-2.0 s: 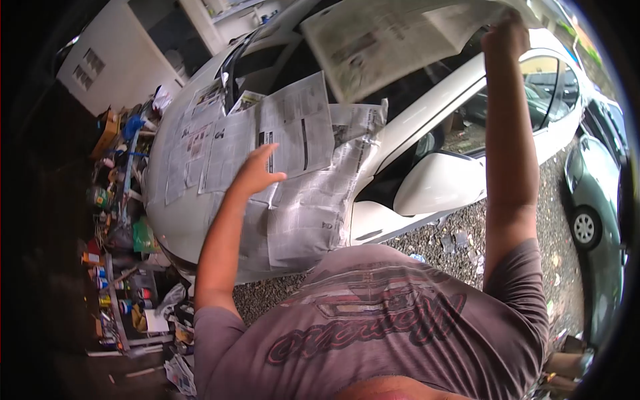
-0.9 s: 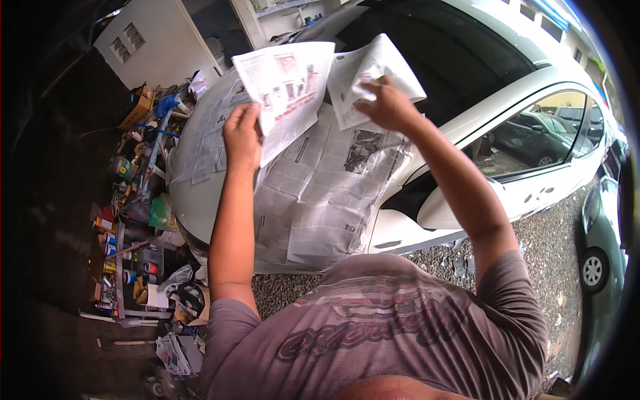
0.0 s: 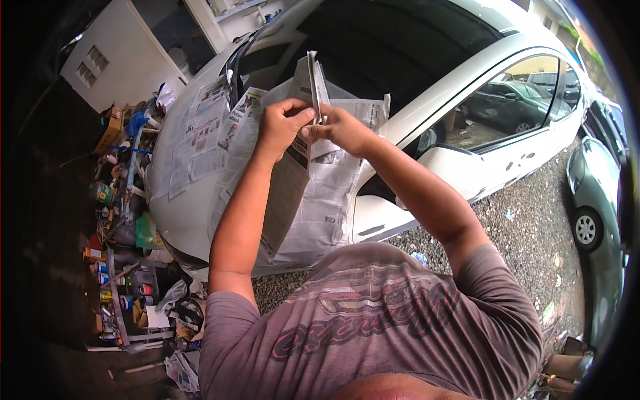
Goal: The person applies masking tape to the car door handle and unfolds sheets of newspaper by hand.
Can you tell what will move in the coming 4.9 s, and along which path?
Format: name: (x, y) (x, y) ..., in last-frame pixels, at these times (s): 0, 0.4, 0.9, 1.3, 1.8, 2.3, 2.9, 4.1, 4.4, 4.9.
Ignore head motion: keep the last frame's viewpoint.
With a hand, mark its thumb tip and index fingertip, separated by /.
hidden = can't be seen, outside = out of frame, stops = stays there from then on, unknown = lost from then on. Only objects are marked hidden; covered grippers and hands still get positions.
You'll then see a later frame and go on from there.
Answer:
newspaper sheet with color photos and crossword: (298, 150) (308, 144) hidden hidden hidden (342, 117) (376, 82) (565, 202) (541, 242) (514, 201)
newspaper sheet with dense text: hidden (292, 170) (268, 151) (234, 149) (219, 141) (207, 150) (247, 169) (275, 133) (286, 129) (286, 130)
left hand: (313, 112)/(313, 109) (295, 110)/(296, 115) (150, 125)/(150, 123) (117, 157)/(116, 152) (102, 165)/(103, 163) (97, 156)/(95, 160) (296, 184)/(284, 165) (265, 123)/(266, 108) (268, 132)/(264, 114) (491, 229)/(497, 198)
right hand: (303, 130)/(300, 118) (318, 116)/(310, 118) (361, 69)/(361, 72) (338, 48)/(337, 53) (326, 43)/(325, 48) (365, 28)/(367, 30) outside unknown

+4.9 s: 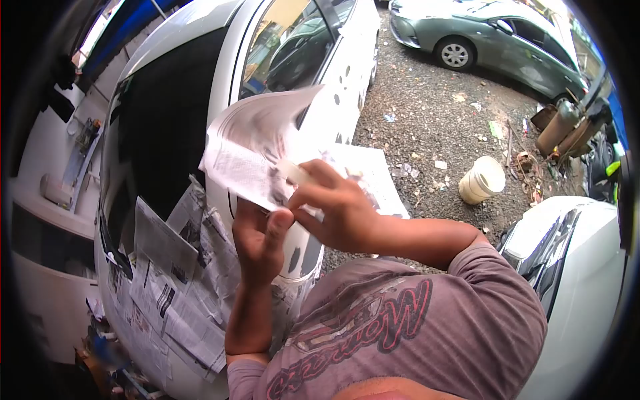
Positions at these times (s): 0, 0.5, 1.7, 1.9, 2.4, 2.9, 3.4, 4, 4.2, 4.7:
newspaper sheet with color photos and crossword: (295, 160) (401, 120) (442, 93) (438, 94) (439, 92) (428, 108) (433, 103) (447, 93) (451, 96) (450, 64)
masking tape roll: (293, 173) (420, 127) (448, 98) (446, 98) (441, 109) (436, 121) (441, 117) (458, 107) (455, 103) hidden
left hand: (283, 216)/(277, 179) (411, 130)/(413, 123) (444, 107)/(439, 100) (441, 111)/(436, 103) (443, 108)/(435, 101) (430, 109)/(424, 110) (440, 107)/(437, 111) (454, 105)/(454, 108) (455, 106)/(455, 106) (364, 54)/(359, 41)
right hand: (293, 216)/(294, 202) (415, 144)/(411, 137) (445, 103)/(444, 105) (443, 104)/(441, 105) (441, 109)/(439, 105) (437, 132)/(437, 126) (442, 126)/(442, 124) (458, 111)/(456, 111) (459, 107)/(456, 111) (492, 43)/(488, 45)

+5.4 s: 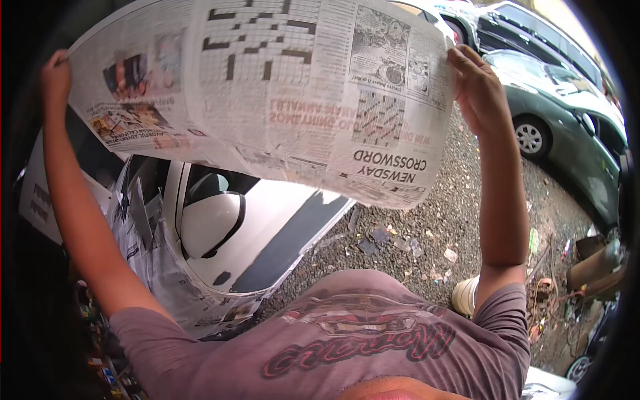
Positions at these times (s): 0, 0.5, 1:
newspaper sheet with color photos and crossword: (260, 105) (255, 111) (260, 75)
left hand: (65, 57)/(67, 51) (180, 10)/(178, 9) outside
right hand: (450, 50)/(435, 48) (377, 82)/(372, 87) (397, 52)/(390, 52)

